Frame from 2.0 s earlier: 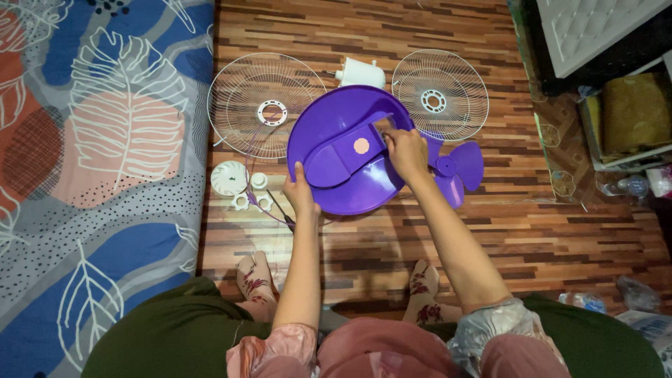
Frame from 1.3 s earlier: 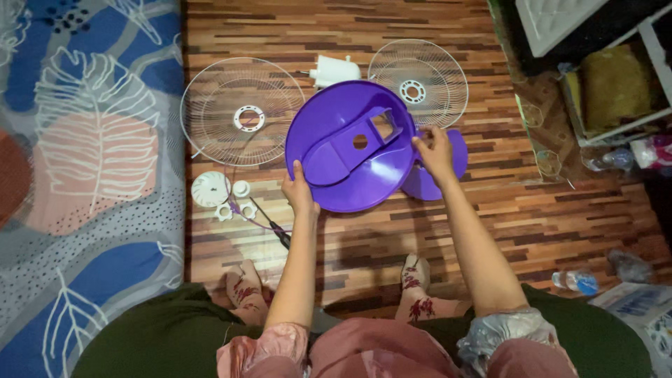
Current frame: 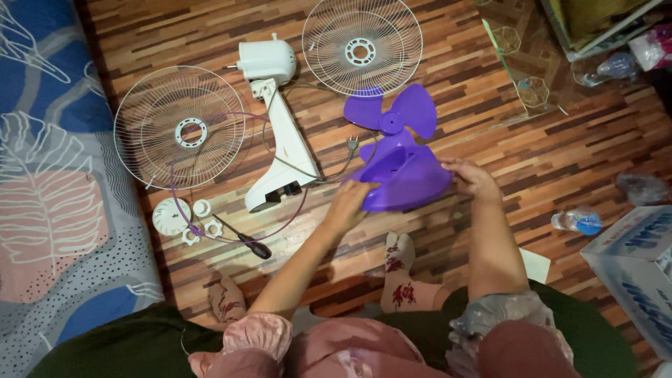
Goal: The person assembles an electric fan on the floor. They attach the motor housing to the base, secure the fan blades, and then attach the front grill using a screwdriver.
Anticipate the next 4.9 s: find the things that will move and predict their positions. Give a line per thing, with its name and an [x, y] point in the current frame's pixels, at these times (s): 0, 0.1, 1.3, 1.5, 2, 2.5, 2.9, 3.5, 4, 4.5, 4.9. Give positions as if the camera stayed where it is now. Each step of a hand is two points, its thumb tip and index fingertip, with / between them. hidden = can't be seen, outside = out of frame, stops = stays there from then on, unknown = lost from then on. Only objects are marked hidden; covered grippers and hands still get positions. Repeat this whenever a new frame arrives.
purple round fan base: [404, 178] [403, 178] [367, 180] [366, 174] [364, 154] stops
purple three-blade propeller: [392, 123] [392, 123] [400, 123] [435, 119] stops
left hand: [371, 207]/[377, 185] [367, 206]/[374, 184] [330, 211]/[340, 194] [333, 211]/[339, 189] [334, 181]/[331, 162] [352, 190]/[341, 171] [338, 202]/[337, 192] [254, 232]/[260, 226] [218, 257]/[220, 253] [201, 240]/[186, 237] [205, 232]/[196, 228]
right hand: [441, 164]/[435, 159] [441, 165]/[436, 158] [425, 154]/[418, 150] [447, 154]/[445, 149] [443, 161]/[441, 156] [442, 159]/[448, 151] [401, 148]/[400, 142] [298, 179]/[294, 176] [267, 221]/[263, 220] [244, 197]/[239, 194] [246, 195]/[236, 189]

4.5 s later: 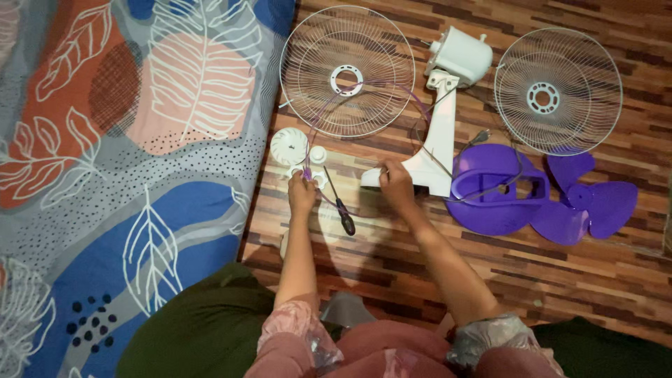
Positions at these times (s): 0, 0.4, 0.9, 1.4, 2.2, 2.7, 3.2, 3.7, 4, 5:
white fan motor housing with stand: [443, 118] [440, 115] [449, 117] [456, 118] [455, 114] [453, 106] [449, 116] stops
thin purple grill rim ring: [368, 149] [370, 151] [405, 161] [419, 208] [403, 180] [390, 176] stops
white wire front fan grill: [348, 75] [348, 75] [348, 75] [348, 75] [348, 75] [348, 75] [348, 75] [348, 75] [338, 78] [330, 101]
left hand: [312, 182]/[300, 172] [318, 177]/[311, 169] [355, 201]/[356, 195] [370, 231]/[369, 234] [339, 174]/[334, 172] [313, 175]/[313, 171] [298, 159]/[300, 156] [306, 158]/[308, 154] [302, 154]/[308, 152] [258, 153]/[294, 133]
right hand: [383, 172]/[380, 167] [387, 172]/[382, 161] [400, 173]/[396, 167] [410, 178]/[407, 172] [414, 185]/[401, 166] [400, 186]/[393, 162] [367, 136]/[366, 140] [359, 130]/[359, 129] [363, 129]/[362, 126] [400, 170]/[396, 167]

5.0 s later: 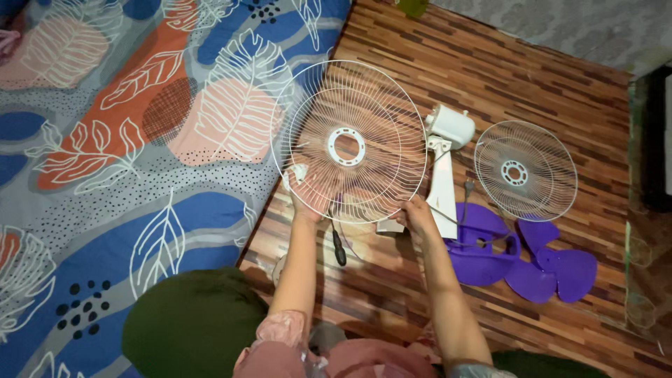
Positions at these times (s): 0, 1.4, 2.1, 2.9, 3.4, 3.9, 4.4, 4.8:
white wire front fan grill: [349, 143] [301, 145] [270, 158] [211, 152] [224, 153] [269, 155] [306, 167] [327, 181]
white round grill center cap: [297, 175] [297, 175] [297, 175] [295, 180] [298, 186] [291, 180] [306, 173] [323, 185]
left hand: [289, 170]/[319, 160] [227, 192]/[242, 182] [179, 202]/[223, 170] [183, 216]/[178, 206] [192, 214]/[189, 205] [214, 206]/[218, 194] [236, 214]/[243, 200] [247, 222]/[257, 207]
right hand: [402, 203]/[399, 200] [367, 182]/[362, 175] [346, 181]/[342, 176] [313, 180]/[315, 173] [311, 186]/[313, 179] [312, 172]/[308, 169] [340, 185]/[329, 181] [362, 199]/[345, 194]

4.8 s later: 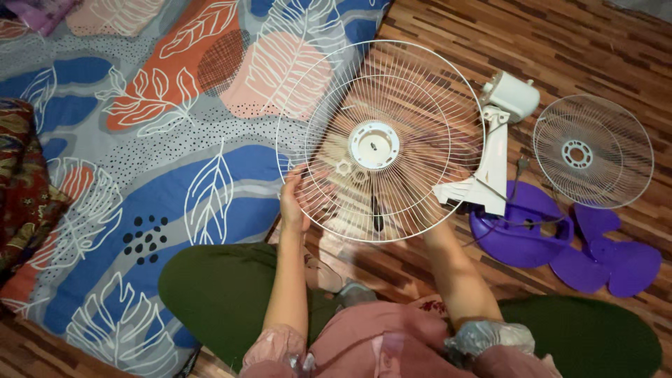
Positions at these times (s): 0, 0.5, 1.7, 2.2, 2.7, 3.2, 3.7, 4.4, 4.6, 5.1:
white wire front fan grill: [377, 143] [379, 150] [348, 165] stops
right hand: [414, 164]/[395, 157] [424, 166]/[396, 158] [453, 158]/[409, 155] [437, 172]/[434, 157] stops

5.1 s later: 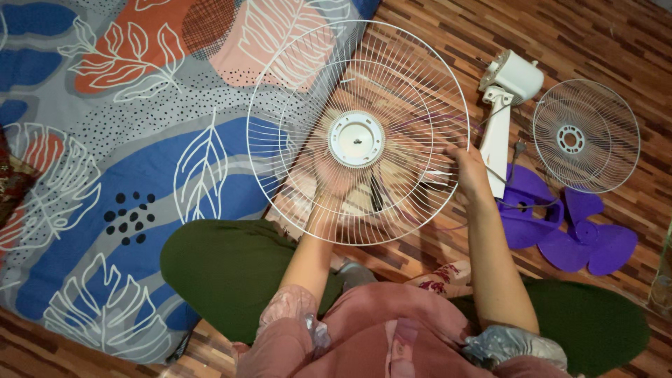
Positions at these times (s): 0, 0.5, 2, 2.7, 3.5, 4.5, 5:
right hand: [451, 150]/[446, 135] [453, 147]/[448, 133] [454, 140]/[449, 137] [364, 146]/[365, 140] [356, 143]/[351, 139] [382, 145]/[376, 119] [379, 145]/[376, 141]

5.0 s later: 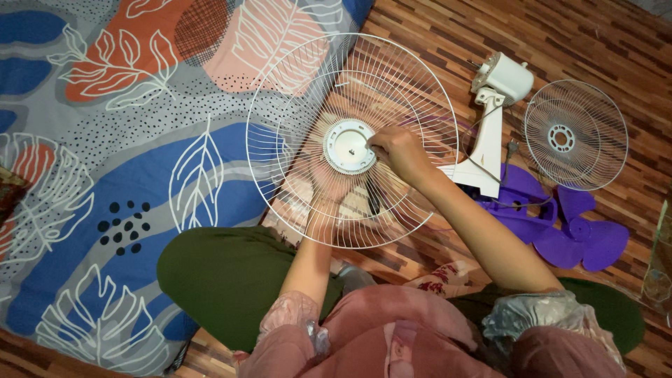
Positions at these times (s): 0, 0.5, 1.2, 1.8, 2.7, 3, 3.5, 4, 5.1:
right hand: [372, 148]/[369, 144] [377, 149]/[372, 145] [373, 147]/[371, 143] [375, 150]/[376, 149] [377, 147]/[376, 145] [378, 146]/[376, 143] [374, 149]/[374, 146] [375, 149]/[378, 146] [431, 146]/[430, 144]

